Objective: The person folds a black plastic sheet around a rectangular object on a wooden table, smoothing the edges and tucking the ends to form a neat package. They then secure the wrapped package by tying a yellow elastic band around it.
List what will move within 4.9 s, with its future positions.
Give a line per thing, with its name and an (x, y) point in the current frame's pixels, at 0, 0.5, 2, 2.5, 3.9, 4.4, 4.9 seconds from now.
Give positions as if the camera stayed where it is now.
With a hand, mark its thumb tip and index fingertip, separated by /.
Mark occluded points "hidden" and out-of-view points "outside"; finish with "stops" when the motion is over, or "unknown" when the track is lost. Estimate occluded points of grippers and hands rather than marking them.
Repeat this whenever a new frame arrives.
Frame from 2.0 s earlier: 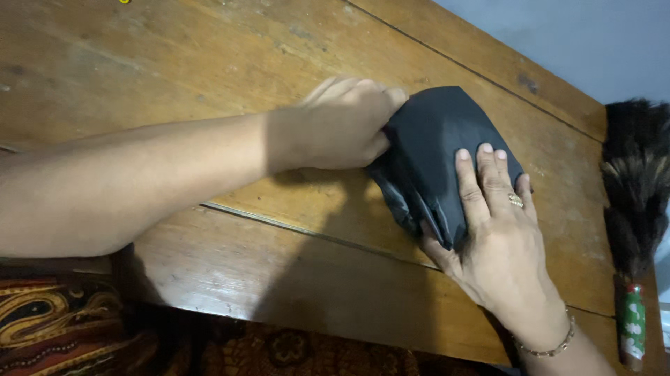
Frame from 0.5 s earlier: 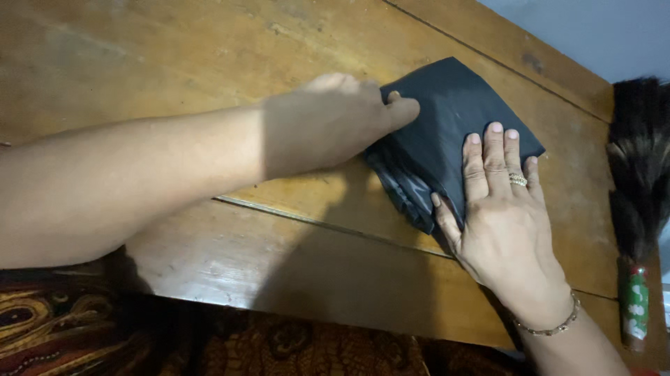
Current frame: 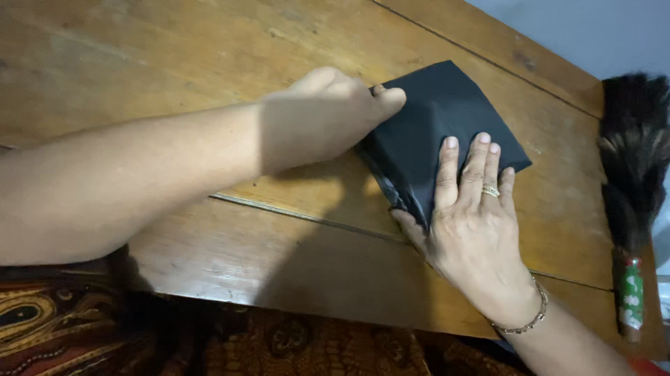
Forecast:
folded black plastic sheet: (440, 136) (443, 138) (412, 129) (421, 147) (494, 107) (465, 72) (471, 90)
left hand: (352, 122)/(373, 117) (355, 136)/(377, 110) (433, 235)/(471, 193) (438, 220)/(452, 161) (429, 153)/(428, 42) (427, 132)/(392, 38) (421, 145)/(395, 58)
right hand: (398, 218)/(453, 147) (398, 229)/(463, 149) (456, 125)/(458, 69) (470, 113)/(460, 136) (467, 148)/(479, 137) (438, 141)/(458, 108) unknown

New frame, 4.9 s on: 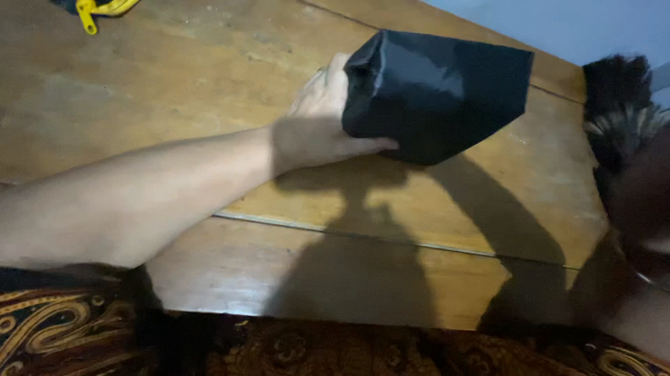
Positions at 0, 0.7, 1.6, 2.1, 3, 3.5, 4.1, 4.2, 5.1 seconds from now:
folded black plastic sheet: (434, 94) (437, 104) (463, 95) (452, 146) (442, 122) (442, 131) (458, 156) (460, 160) (464, 174)
left hand: (394, 151)/(362, 72) (396, 154)/(367, 76) (412, 105)/(393, 68) (403, 179)/(389, 98) (397, 183)/(376, 71) (396, 189)/(387, 87) (405, 200)/(407, 124) (403, 197)/(407, 135) (391, 199)/(417, 155)

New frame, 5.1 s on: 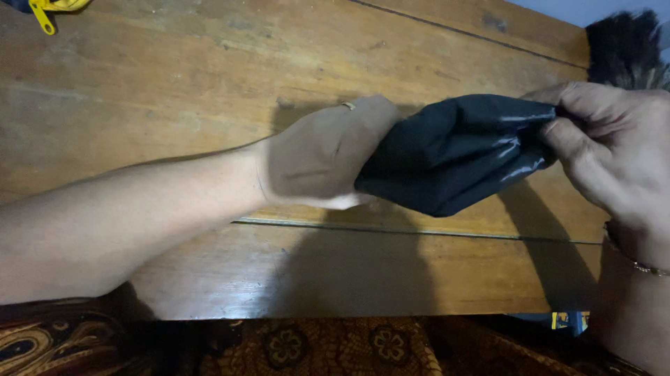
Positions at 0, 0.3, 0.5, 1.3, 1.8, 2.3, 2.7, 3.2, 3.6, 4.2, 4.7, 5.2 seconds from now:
folded black plastic sheet: (455, 151) (455, 172) (455, 167) (429, 189) (453, 170) (482, 136) (484, 157) (468, 166) (457, 136) (462, 114) (424, 128) (433, 143)
left hand: (380, 184)/(404, 135) (389, 178)/(397, 145) (387, 177)/(390, 151) (395, 184)/(390, 166) (418, 195)/(431, 138) (432, 208)/(402, 136) (445, 192)/(442, 154) (415, 192)/(423, 147) (422, 181)/(373, 123) (398, 154)/(399, 132) (448, 179)/(411, 0) (445, 166)/(412, 90)
right hand: (540, 120)/(510, 112) (532, 160)/(507, 102) (534, 130)/(515, 110) (414, 236)/(444, 129) (474, 223)/(511, 146) (592, 136)/(568, 139) (592, 228)/(620, 95) (456, 224)/(520, 177) (471, 192)/(533, 167) (487, 160)/(554, 160) (443, 188)/(480, 168) (431, 188)/(485, 141)

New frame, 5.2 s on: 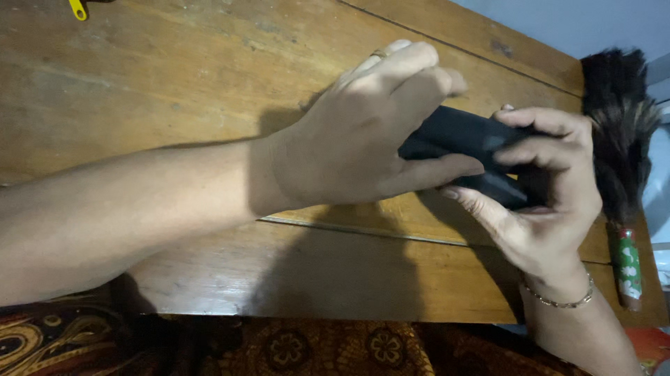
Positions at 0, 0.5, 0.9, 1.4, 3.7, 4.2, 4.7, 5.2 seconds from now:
folded black plastic sheet: (466, 151) (472, 150) (400, 194) (394, 189) (410, 131) (405, 137) (400, 139) (408, 144)
left hand: (479, 174)/(456, 101) (478, 180)/(403, 149) (442, 107)/(357, 114) (401, 118)/(360, 135) (495, 81)/(480, 89) (496, 74)/(455, 86) (509, 87)/(473, 88) (488, 92)/(463, 81)
right hand: (457, 195)/(512, 154) (461, 203)/(499, 141) (441, 133)/(438, 134) (406, 170)/(424, 83) (442, 185)/(460, 151) (452, 174)/(479, 141) (473, 185)/(481, 140) (460, 207)/(515, 137)

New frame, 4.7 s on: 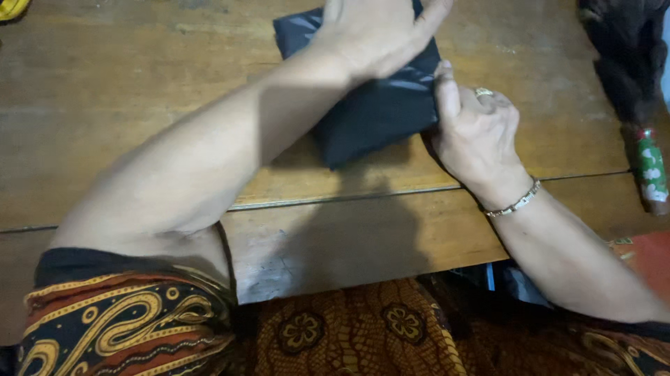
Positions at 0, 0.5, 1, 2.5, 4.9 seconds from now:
folded black plastic sheet: (364, 92) (376, 95) (373, 101) (378, 95) (374, 83)
black pouch with yellow zipper: (10, 8) (10, 8) (10, 8) hidden outside
left hand: (461, 1)/(429, 14) (445, 14)/(420, 10) (407, 10)/(414, 30) (396, 66)/(371, 6) (167, 22)/outside
right hand: (453, 123)/(449, 71) (432, 149)/(474, 58) (368, 183)/(416, 94) (387, 171)/(399, 95) (383, 77)/(374, 62)

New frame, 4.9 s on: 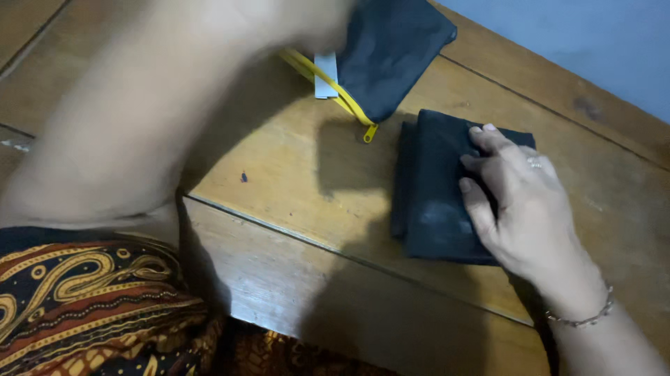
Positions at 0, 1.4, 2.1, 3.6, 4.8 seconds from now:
folded black plastic sheet: (461, 188) (434, 186) (408, 209) (405, 194) (403, 189)
black pouch with yellow zipper: (377, 52) (393, 43) (390, 53) (337, 37) (313, 65)
left hand: (328, 77)/(342, 49) (370, 90)/(377, 90) (397, 109)/(403, 99) (367, 113)/(366, 111) (352, 127)/(358, 123)
right hand: (471, 188)/(468, 172) (432, 230)/(451, 155) (390, 296)/(422, 188) (382, 274)/(422, 192) (379, 278)/(381, 201)

